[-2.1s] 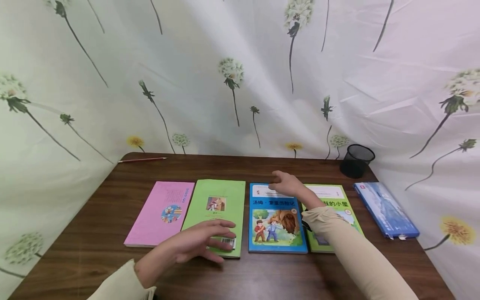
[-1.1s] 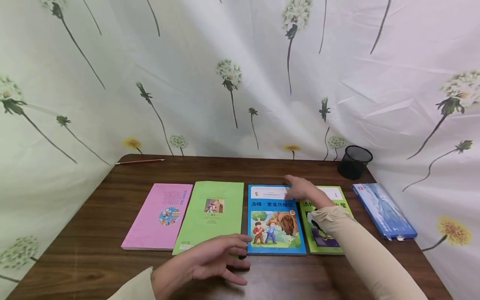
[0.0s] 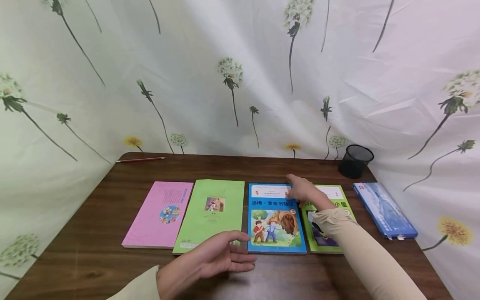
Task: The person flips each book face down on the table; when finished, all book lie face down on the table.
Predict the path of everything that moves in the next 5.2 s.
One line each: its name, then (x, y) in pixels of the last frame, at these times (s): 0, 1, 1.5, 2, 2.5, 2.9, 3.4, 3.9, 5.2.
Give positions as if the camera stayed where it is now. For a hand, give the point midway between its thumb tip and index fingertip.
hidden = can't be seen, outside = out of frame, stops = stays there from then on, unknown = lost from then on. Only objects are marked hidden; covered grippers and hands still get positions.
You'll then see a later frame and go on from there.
left hand: (237, 235) (233, 235) (241, 230) (243, 226) (242, 226) (241, 224) (240, 221) (244, 217) (255, 218)
right hand: (276, 185) (276, 184) (276, 184) (277, 184) (275, 185) (270, 184) (254, 182) (241, 174) (243, 168)

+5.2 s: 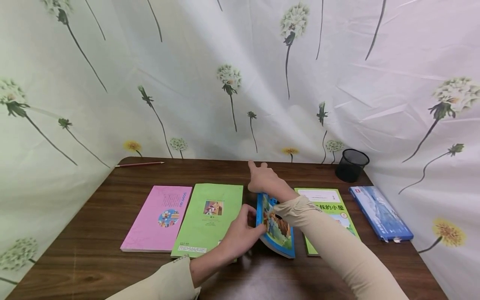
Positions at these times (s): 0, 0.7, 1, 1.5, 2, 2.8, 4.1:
blue book: (275, 218) (282, 217) (283, 215) (287, 208) (278, 201) (274, 194) (272, 200)
left hand: (253, 220) (248, 213) (246, 215) (246, 215) (245, 215) (242, 213) (236, 213)
right hand: (241, 171) (252, 167) (257, 165) (268, 163) (271, 159) (276, 153) (277, 164)

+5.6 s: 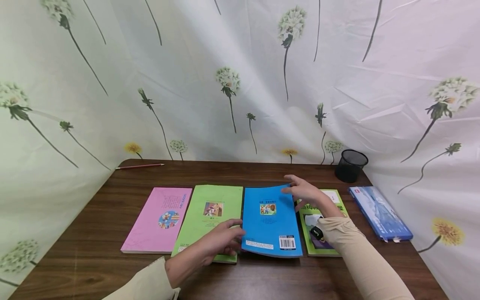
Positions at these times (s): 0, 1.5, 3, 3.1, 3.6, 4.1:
left hand: (233, 226) (235, 230) (238, 245) stops
right hand: (274, 182) (272, 187) (273, 191) stops

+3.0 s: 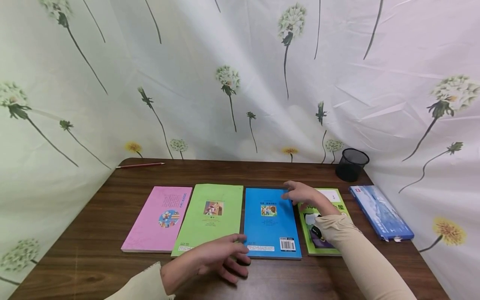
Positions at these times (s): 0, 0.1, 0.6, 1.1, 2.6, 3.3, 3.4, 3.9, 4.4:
left hand: (238, 244) (238, 246) (237, 246) (236, 246) (243, 247) (277, 240) (280, 239) (291, 235) (297, 236)
right hand: (273, 190) (273, 191) (273, 191) (272, 191) (273, 191) (280, 186) (285, 185) (311, 187) (319, 191)

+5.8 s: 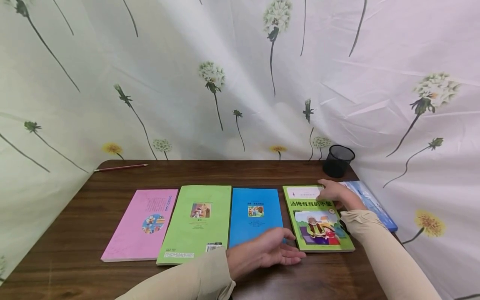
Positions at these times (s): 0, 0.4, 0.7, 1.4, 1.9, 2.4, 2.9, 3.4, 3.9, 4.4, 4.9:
lime green book with cartoon cover: (317, 217) (317, 217) (317, 216) (316, 216) (317, 216) (318, 218) (320, 219) (321, 219) (321, 221) (326, 220) (324, 214)
left hand: (284, 237) (287, 237) (294, 237) (293, 226) (293, 229) (294, 230) (296, 232) (297, 230) stops
right hand: (308, 190) (308, 190) (309, 190) (307, 191) (289, 179) (275, 186) (274, 183) (270, 183) (272, 183) (284, 176) (295, 169)

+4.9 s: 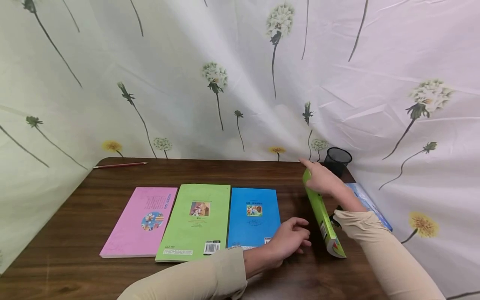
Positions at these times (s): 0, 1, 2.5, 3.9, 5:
lime green book with cartoon cover: (322, 213) (316, 209) (316, 203) (318, 215) (316, 223)
left hand: (299, 228) (291, 222) (279, 219) (281, 224) (280, 226)
right hand: (294, 169) (307, 166) (316, 162) (313, 176) (311, 184)

